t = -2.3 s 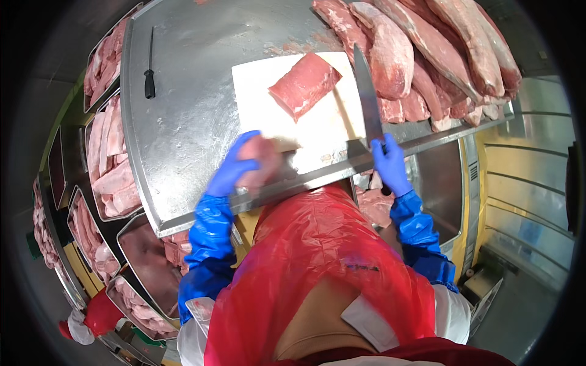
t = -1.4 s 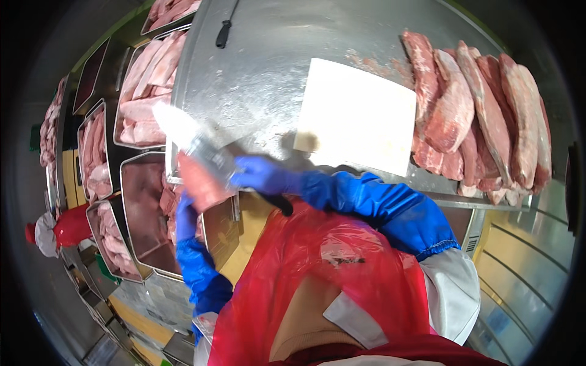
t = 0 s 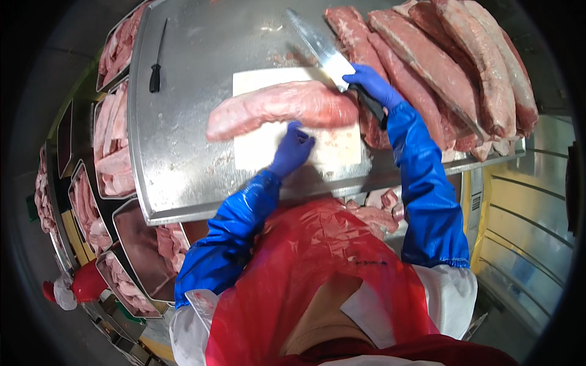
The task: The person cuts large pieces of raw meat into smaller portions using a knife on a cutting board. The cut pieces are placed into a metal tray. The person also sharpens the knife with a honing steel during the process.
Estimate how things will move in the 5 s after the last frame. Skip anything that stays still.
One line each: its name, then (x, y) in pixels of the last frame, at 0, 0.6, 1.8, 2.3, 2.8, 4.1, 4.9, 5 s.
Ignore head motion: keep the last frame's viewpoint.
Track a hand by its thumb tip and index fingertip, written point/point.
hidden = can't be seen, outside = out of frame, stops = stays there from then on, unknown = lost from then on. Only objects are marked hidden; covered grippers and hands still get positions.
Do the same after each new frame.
large black-handled knife: (333, 64) (282, 96) (368, 111) (176, 193) (365, 134) (278, 145) (363, 156) (403, 138)
pork loin: (282, 104) (273, 112) (224, 113) (224, 113) (218, 102) (288, 119) (300, 107) (300, 107)
fat-capped meat portion: hidden hidden (338, 119) (150, 255) hidden hidden hidden hidden
small meat end piece: hidden hidden hidden hidden hidden hidden (240, 111) (293, 141)
left hand: (311, 140)/(302, 129) (274, 143)/(253, 106) (340, 110)/(336, 96) (141, 270)/(134, 274) (223, 94)/(224, 80) (263, 149)/(256, 128) (244, 103)/(243, 90) (296, 139)/(301, 122)
right hand: (343, 76)/(335, 72) (298, 117)/(301, 112) (363, 126)/(360, 122) (192, 203)/(193, 200) (358, 154)/(355, 147) (286, 181)/(292, 175) (361, 182)/(363, 183) (394, 163)/(391, 163)

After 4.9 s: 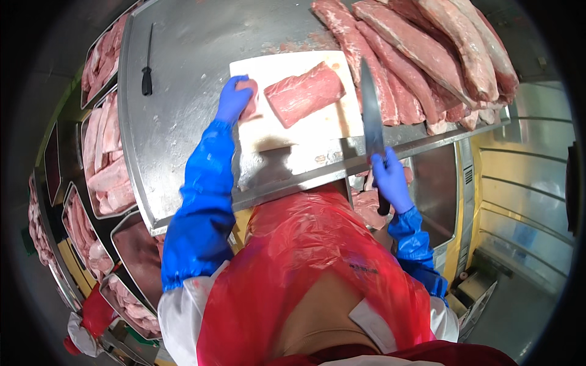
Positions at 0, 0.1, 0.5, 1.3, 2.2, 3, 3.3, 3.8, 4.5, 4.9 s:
large black-handled knife: (374, 133) (408, 114) (362, 113) (288, 110) (459, 61) (331, 88) (303, 95) (310, 104) (314, 124) (336, 148)
small meat end piece: (248, 99) (305, 124) hidden hidden hidden hidden hidden hidden hidden hidden
pork loin: (465, 44) (465, 44) (465, 44) hidden (449, 48) (290, 98) (286, 103) (292, 101) (291, 99) (260, 96)
left hand: (252, 91)/(250, 79) (308, 122)/(311, 105) (309, 88)/(296, 84) (207, 175)/(210, 165) (417, 32)/(431, 39) (282, 126)/(264, 93) (280, 136)/(273, 92) (281, 134)/(276, 91) (282, 131)/(271, 89) (275, 110)/(247, 78)
right hand: (374, 157)/(376, 158) (402, 137)/(399, 138) (359, 125)/(356, 120) (298, 134)/(297, 132) (459, 76)/(453, 72) (335, 115)/(336, 111) (314, 121)/(317, 113) (322, 137)/(326, 130) (321, 145)/(319, 135) (360, 178)/(360, 176)

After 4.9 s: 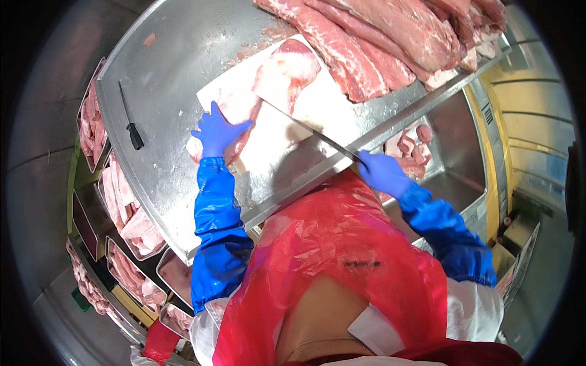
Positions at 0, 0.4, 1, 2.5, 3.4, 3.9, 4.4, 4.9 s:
large black-handled knife: (325, 139) (319, 73) (196, 252) (280, 104) (271, 130) (272, 131) (287, 142) (330, 92)
pork loin: (229, 119) (212, 133) (212, 133) (264, 104) (269, 99) (268, 98) (276, 88) (276, 88)
fat-capped meat portion: (287, 75) (289, 85) (200, 293) hidden hidden hidden hidden hidden
small meat end piece: hidden hidden hidden hidden hidden hidden (209, 96) (198, 62)
left hand: (250, 124)/(212, 104) (298, 65)/(278, 64) (203, 308)/(200, 307) (259, 141)/(250, 130) (257, 138)/(246, 126) (258, 138)/(244, 129) (221, 125)/(215, 122) (210, 66)/(196, 60)
right hand: (360, 163)/(361, 160) (329, 92)/(325, 87) (220, 255)/(212, 250) (295, 128)/(297, 123) (296, 159)/(299, 153) (287, 151)/(292, 148) (313, 163)/(314, 156) (345, 126)/(351, 126)

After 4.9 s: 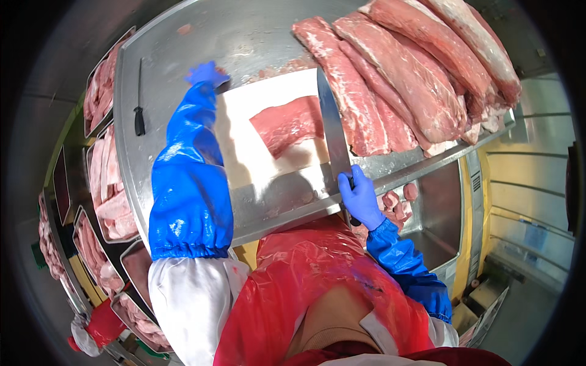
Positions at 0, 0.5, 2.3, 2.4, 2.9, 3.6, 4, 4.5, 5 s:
large black-handled knife: (336, 142) (358, 162) (222, 197) (275, 135) (317, 108) (374, 99) (359, 88) (343, 66) (213, 76)
small meat end piece: (218, 72) (176, 166) hidden hidden hidden hidden hidden hidden hidden
marbled pork loin: (348, 87) (348, 87) (348, 87) (348, 87) (348, 87) (348, 87) (341, 82) (329, 88) (241, 144)
left hand: (227, 80)/(216, 69) (184, 173)/(172, 160) (210, 250)/(204, 244) (243, 221)/(237, 210) (249, 98)/(237, 87) (327, 103)/(319, 94) (329, 115)/(332, 119) (323, 90)/(331, 91) (208, 131)/(200, 116)
right hand: (341, 177)/(346, 178) (356, 184)/(359, 184) (233, 209)/(232, 206) (284, 152)/(284, 148) (320, 126)/(327, 113) (376, 116)/(376, 106) (363, 107)/(361, 94) (349, 83)/(341, 77) (219, 79)/(210, 81)

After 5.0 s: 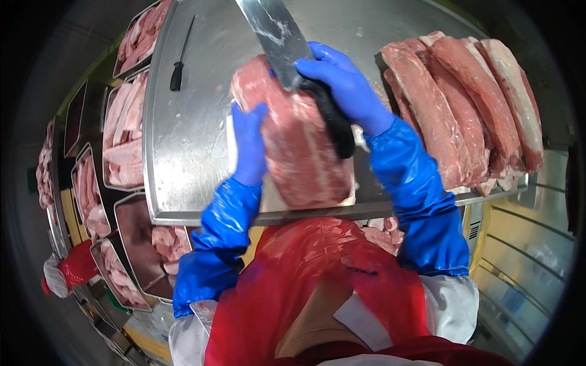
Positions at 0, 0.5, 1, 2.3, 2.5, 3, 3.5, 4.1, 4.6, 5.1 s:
large black-handled knife: (293, 59) (359, 114) (332, 142) (361, 178) (369, 160) (171, 227) (363, 162) (332, 162) (293, 157) (326, 200)
marbled pork loin: (295, 133) (270, 131) (266, 139) (233, 146) (233, 146) (233, 146) (248, 129) (282, 143) (288, 138) (310, 118)
marbled meat portion: hidden hidden hidden (332, 137) (335, 180) (164, 245) hidden hidden hidden hidden
left hand: (262, 108)/(256, 90) (256, 119)/(241, 101) (253, 146)/(236, 122) (336, 135)/(328, 114) (331, 189)/(328, 169) (162, 260)/(155, 257) (238, 144)/(241, 108) (255, 185)/(231, 142) (275, 176)/(262, 130) (236, 102)/(245, 102)
right hand: (300, 64)/(286, 62) (359, 126)/(358, 124) (331, 167)/(334, 167) (356, 192)/(355, 188) (364, 173)/(362, 167) (183, 236)/(178, 227) (357, 178)/(361, 174) (333, 188)/(337, 186) (307, 186)/(308, 178) (340, 228)/(343, 220)

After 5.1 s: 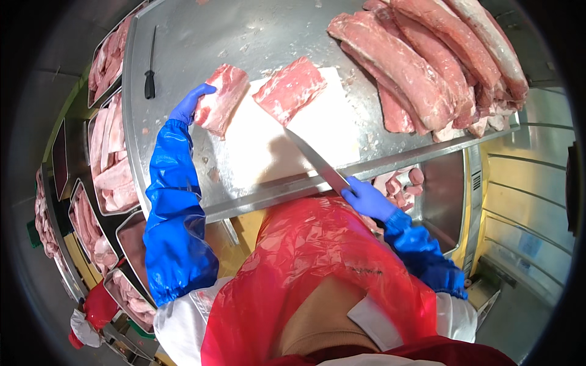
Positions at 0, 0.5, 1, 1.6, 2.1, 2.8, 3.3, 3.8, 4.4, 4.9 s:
large black-handled knife: (322, 167) (317, 82) (156, 220) (434, 72) (397, 60) (301, 69) (365, 102) (315, 124) (347, 172) (300, 112)
marbled pork loin: (289, 90) (310, 125) (161, 264) hidden hidden hidden hidden hidden hidden hidden
thick meat portion: (221, 99) (275, 104) (161, 289) hidden hidden hidden hidden hidden hidden hidden
pork loin: (400, 66) (400, 66) (400, 66) (400, 66) (383, 70) (267, 102) (295, 103) (290, 102) (249, 92) (242, 114)
fat-capped meat portion: hidden hidden hidden hidden hidden hidden hidden hidden (338, 98) (291, 150)
left hand: (213, 88)/(222, 88) (257, 102)/(261, 92) (178, 292)/(180, 288) (341, 86)/(350, 89) (367, 60)/(386, 68) (328, 134)/(330, 129) (250, 152)/(234, 127) (285, 127)/(274, 90) (310, 74)/(299, 49) (291, 168)/(284, 148)
right hand: (343, 192)/(344, 184) (317, 101)/(311, 92) (168, 226)/(168, 223) (431, 83)/(432, 79) (401, 74)/(395, 68) (316, 85)/(313, 79) (365, 115)/(367, 118) (328, 160)/(330, 154) (362, 198)/(364, 192) (308, 136)/(302, 125)

